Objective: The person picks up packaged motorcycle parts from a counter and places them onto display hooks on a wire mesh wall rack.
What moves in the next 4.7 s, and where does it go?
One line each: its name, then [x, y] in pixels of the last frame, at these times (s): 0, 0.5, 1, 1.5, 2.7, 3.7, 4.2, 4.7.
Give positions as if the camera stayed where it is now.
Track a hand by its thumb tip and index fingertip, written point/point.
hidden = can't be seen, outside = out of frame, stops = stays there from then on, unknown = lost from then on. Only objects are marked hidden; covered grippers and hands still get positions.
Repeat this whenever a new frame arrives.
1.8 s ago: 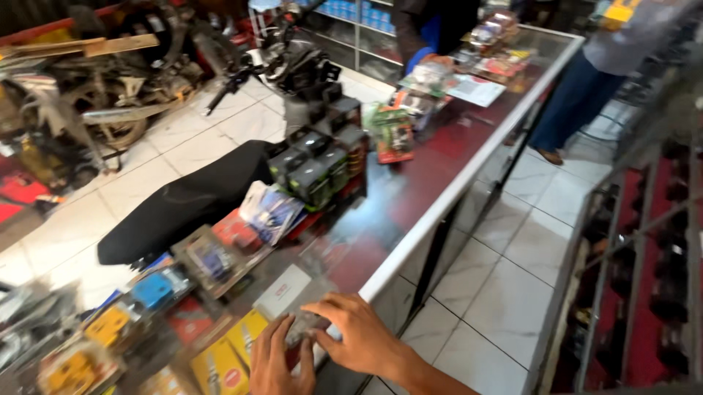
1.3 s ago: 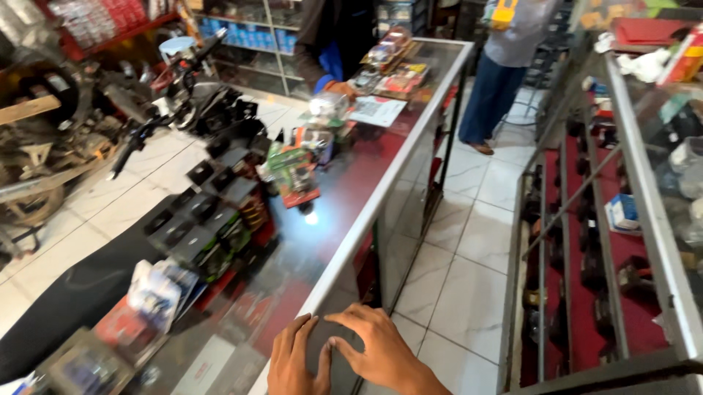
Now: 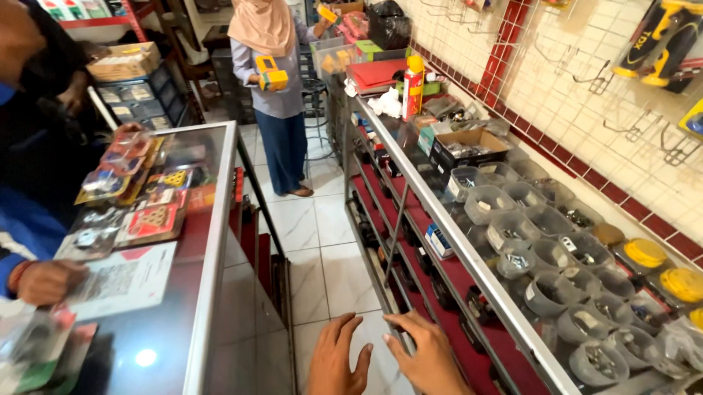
left hand: [366, 349]/[359, 321] [403, 281]/[399, 253] [450, 199]/[452, 174] [487, 126]/[493, 99] outside outside outside outside
right hand: [387, 339]/[386, 317] [424, 262]/[427, 247] [463, 180]/[470, 169] [495, 120]/[507, 109] outside outside outside outside

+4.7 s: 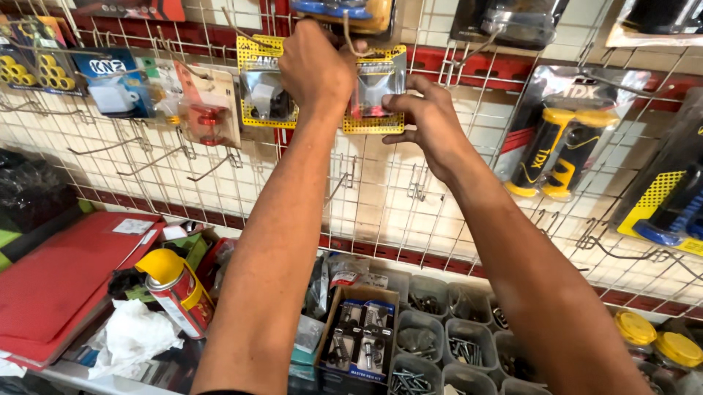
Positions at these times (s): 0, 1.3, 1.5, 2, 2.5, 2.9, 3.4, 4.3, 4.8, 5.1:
yellow PANOM blister pack with red part: [375, 91] [368, 94] [367, 94] [355, 99] [352, 80] [346, 132] [379, 350] outside hidden hidden
left hand: [365, 42]/[336, 49] [348, 46]/[335, 49] [349, 45]/[347, 51] [333, 4]/[314, 70] [341, 13]/[347, 39] [345, 166]/[335, 134] outside/[372, 347] outside unknown
right hand: [390, 99]/[386, 91] [372, 120]/[381, 95] [370, 124]/[377, 95] [360, 131]/[369, 104] [356, 123]/[368, 83] [362, 176]/[364, 134] [405, 376]/[386, 324] outside unknown

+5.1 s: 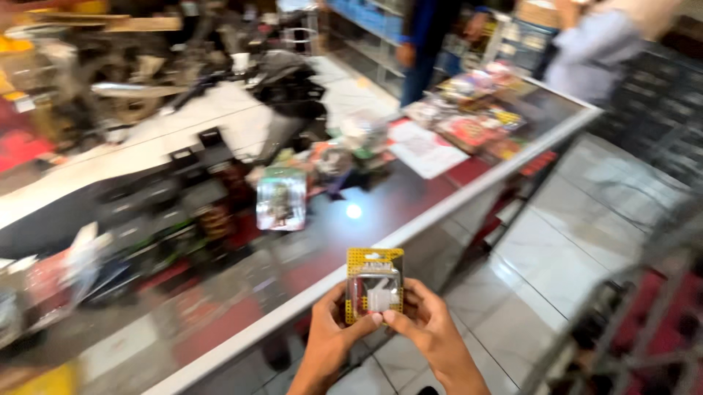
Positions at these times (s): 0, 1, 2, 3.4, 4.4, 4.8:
yellow PANOM blister pack with red part: [375, 285] outside outside outside hidden hidden
left hand: [379, 317]/[371, 288] outside outside outside [303, 391]/[304, 357] outside/[452, 375]
right hand: [387, 313]/[386, 284] outside/[87, 391] outside outside [319, 377]/[330, 343] outside/[468, 376]

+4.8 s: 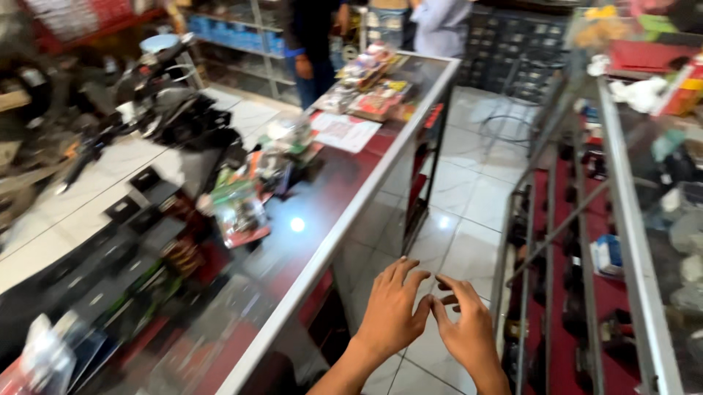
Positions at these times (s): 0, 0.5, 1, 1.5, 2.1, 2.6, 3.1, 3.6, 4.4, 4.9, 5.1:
left hand: [426, 300]/[426, 274] [504, 242]/[507, 223] [566, 206]/[573, 190] [662, 160]/[678, 141] outside outside outside outside outside outside outside
right hand: [432, 301]/[438, 274] [513, 243]/[521, 226] [575, 217]/[591, 204] [668, 167]/[695, 153] outside outside outside outside outside outside outside

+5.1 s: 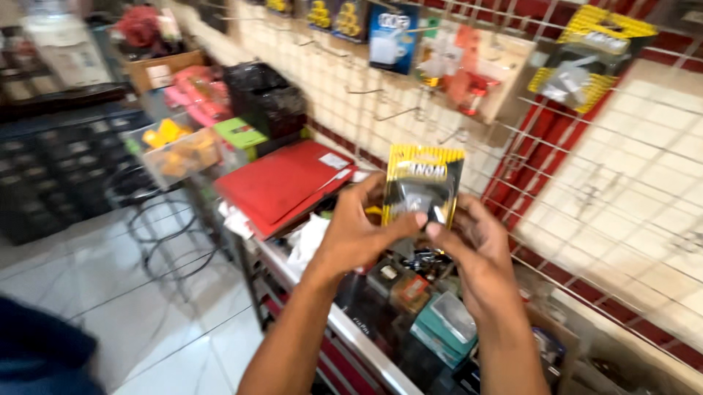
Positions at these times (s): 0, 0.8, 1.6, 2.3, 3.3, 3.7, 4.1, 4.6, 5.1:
yellow PANOM blister pack with black part: [422, 190] outside hidden hidden hidden hidden hidden hidden hidden
left hand: [421, 219]/[414, 179] outside unknown
right hand: [430, 226]/[436, 196] outside unknown

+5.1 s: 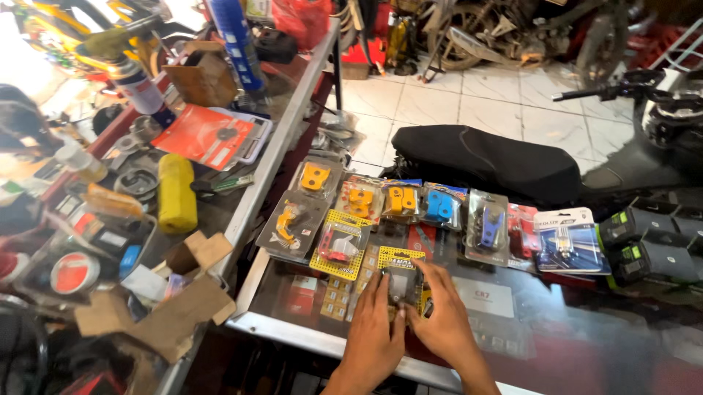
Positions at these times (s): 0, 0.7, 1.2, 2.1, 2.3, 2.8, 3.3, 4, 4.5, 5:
yellow PANOM blister pack with black part: [400, 278] [392, 263] [390, 261] [392, 263] [392, 263] hidden hidden hidden hidden hidden
left hand: [401, 313]/[383, 276] [390, 309]/[372, 265] [390, 309]/[369, 264] [413, 329]/[413, 302] [485, 374]/[496, 345] outside outside outside unknown
right hand: [403, 308]/[415, 261] [393, 290]/[409, 244] [389, 288]/[407, 241] [427, 328]/[451, 294] [503, 381]/[526, 351] outside outside outside unknown

